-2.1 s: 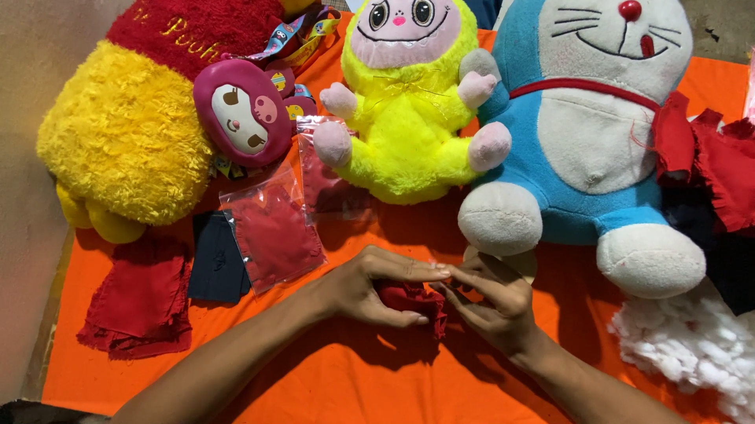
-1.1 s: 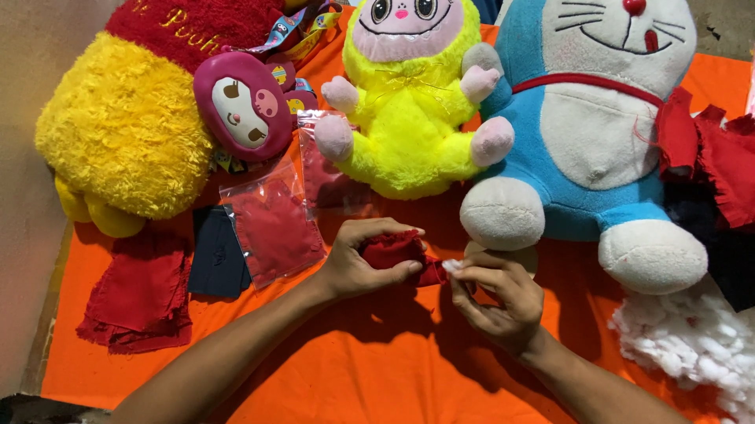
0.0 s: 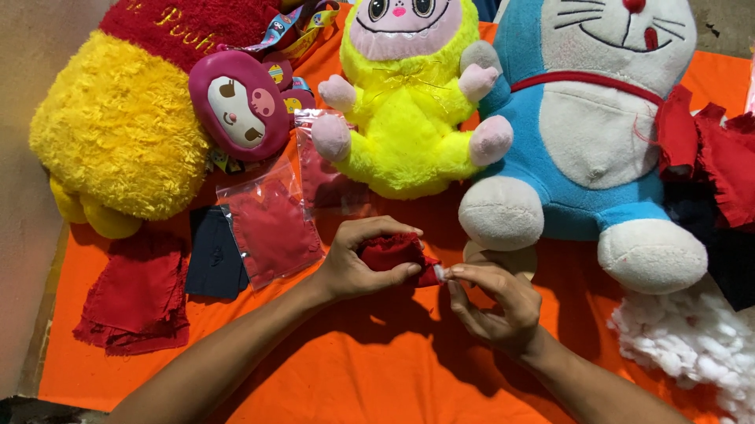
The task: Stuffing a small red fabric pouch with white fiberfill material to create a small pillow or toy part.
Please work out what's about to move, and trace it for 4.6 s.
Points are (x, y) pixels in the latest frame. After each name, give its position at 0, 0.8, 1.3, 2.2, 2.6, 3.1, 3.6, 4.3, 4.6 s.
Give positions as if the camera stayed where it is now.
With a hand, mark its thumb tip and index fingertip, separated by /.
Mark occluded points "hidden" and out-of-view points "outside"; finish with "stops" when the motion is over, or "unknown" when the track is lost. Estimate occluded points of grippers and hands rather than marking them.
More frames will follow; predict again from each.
left hand: (421, 267)/(419, 235) (422, 270)/(420, 240) (420, 271)/(419, 240) (422, 271)/(420, 241) (422, 271)/(420, 241) (422, 270)/(420, 241) (422, 273)/(413, 256) stops
right hand: (449, 283)/(455, 271) (436, 289)/(450, 273) (441, 293)/(435, 278) (437, 295)/(434, 280) (437, 298)/(431, 282) (441, 290)/(437, 276) (426, 299)/(425, 280) (421, 308)/(436, 286) (429, 297)/(427, 282)

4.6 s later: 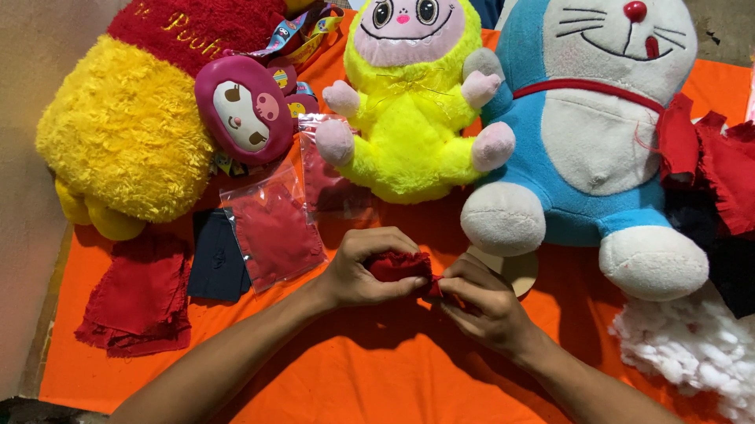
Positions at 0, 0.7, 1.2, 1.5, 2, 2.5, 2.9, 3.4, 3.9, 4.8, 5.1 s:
stuffed red fabric pouch: (403, 270) (403, 267) (404, 269) (406, 272) (402, 266) (404, 269) (402, 260) (413, 256) (422, 260) (431, 276) (473, 279)
left hand: (425, 282)/(418, 259) (425, 277)/(417, 256) (426, 280)/(419, 260) (429, 284)/(420, 261) (423, 273)/(412, 258) (426, 278)/(416, 261) (422, 267)/(415, 250) (427, 282)/(411, 208) (428, 282)/(415, 216) (438, 300)/(427, 220) (477, 339)/(484, 276)
right hand: (430, 300)/(429, 285) (423, 306)/(429, 272) (422, 320)/(426, 284) (428, 302)/(429, 286) (420, 311)/(428, 295) (424, 300)/(432, 299) (435, 288)/(434, 284) (441, 284)/(457, 244) (443, 281)/(460, 259) (455, 283)/(459, 244) (496, 295)/(498, 256)

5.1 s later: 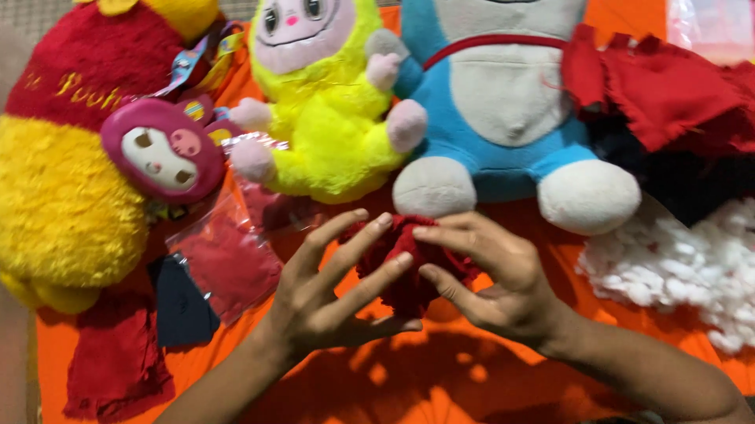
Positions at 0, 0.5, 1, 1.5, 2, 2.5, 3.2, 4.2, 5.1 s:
stuffed red fabric pouch: (405, 261) (613, 151) outside outside (737, 88) outside hidden hidden hidden
left hand: (420, 319)/(405, 257) (584, 244)/(624, 156) (538, 209)/(631, 204) (535, 211)/(626, 203) (547, 213)/(627, 205) (543, 239)/(590, 223) (385, 303)/(374, 239) (330, 250)/(326, 217) (345, 251)/(328, 224)
right hand: (427, 271)/(418, 234) (613, 163)/(672, 102) outside outside outside outside (390, 321)/(379, 268) (255, 322)/(235, 291) (139, 372)/(142, 370)

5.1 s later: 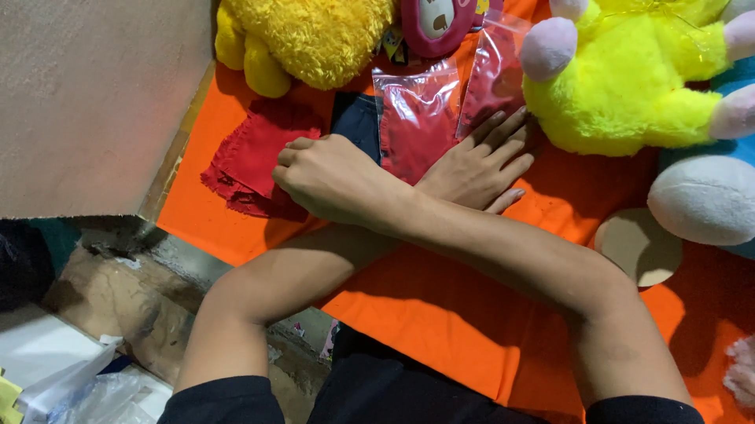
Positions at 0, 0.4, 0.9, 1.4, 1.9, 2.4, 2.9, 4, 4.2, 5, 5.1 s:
flat red fabric pouch: (260, 155) (257, 152) (260, 143) (328, 116) (578, 213) (558, 242) (559, 257) (560, 262) (542, 257) (526, 257) (527, 254)
left hand: (529, 191)/(531, 156) (531, 191)/(532, 155) (529, 188)/(527, 159) (533, 196)/(527, 168) (529, 201)/(540, 187) (545, 234)/(564, 233) (573, 261)/(585, 271) (562, 245)/(568, 254) (542, 237)/(558, 257) (564, 281)/(568, 301) (562, 274)/(563, 290)
right hand: (289, 181)/(289, 180) (292, 162)/(280, 163) (286, 170)/(296, 172) (365, 96)/(363, 93) (663, 210)/(653, 187) (586, 248)/(593, 241) (579, 255)/(577, 257) (593, 297)/(563, 289) (553, 287)/(551, 281) (535, 279)/(532, 302) (534, 279)/(530, 298)

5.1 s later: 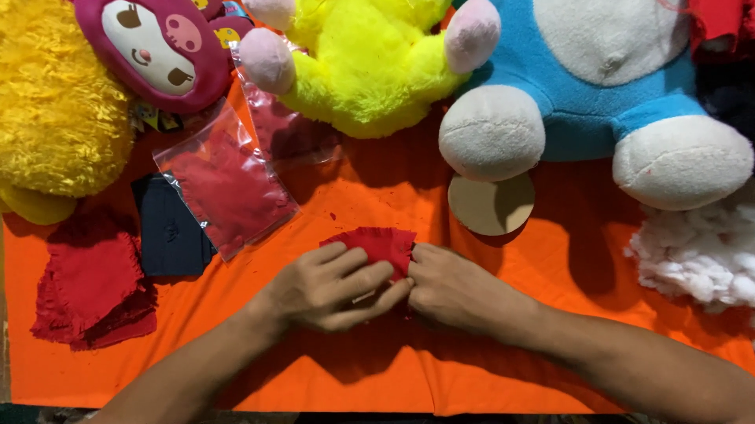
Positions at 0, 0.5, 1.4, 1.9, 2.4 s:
flat red fabric pouch: (373, 261) (373, 262) (389, 262) stops
large white fiberfill clump: (691, 252) (691, 252) (678, 249) (669, 252) (566, 228)
left hand: (388, 277)/(403, 290) (362, 248)/(382, 244) (380, 253)/(385, 246) stops
right hand: (401, 278)/(414, 296) (390, 275)/(383, 277) (612, 252)/(709, 234) (674, 257)/(698, 243) (539, 272)/(568, 185)

